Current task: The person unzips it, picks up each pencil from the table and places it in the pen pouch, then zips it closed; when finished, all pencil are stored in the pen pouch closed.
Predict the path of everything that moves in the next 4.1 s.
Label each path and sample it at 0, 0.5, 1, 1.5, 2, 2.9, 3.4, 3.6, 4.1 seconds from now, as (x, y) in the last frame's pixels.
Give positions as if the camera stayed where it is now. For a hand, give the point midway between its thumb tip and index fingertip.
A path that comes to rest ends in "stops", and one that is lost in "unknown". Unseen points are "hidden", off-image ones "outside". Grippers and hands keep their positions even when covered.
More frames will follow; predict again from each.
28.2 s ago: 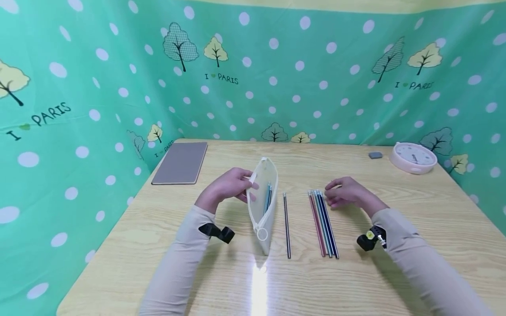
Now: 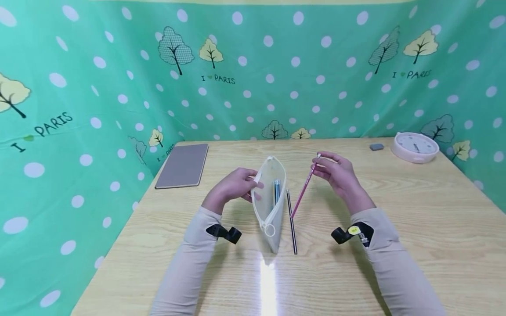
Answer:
pink striped pencil: (305, 187) (305, 179) (295, 177) (289, 184) (287, 184) (283, 188) (281, 189) (279, 190) (272, 196)
right hand: (316, 157) (320, 149) (316, 146) (304, 153) (293, 160) (282, 170) (283, 169) (284, 167) (295, 173)

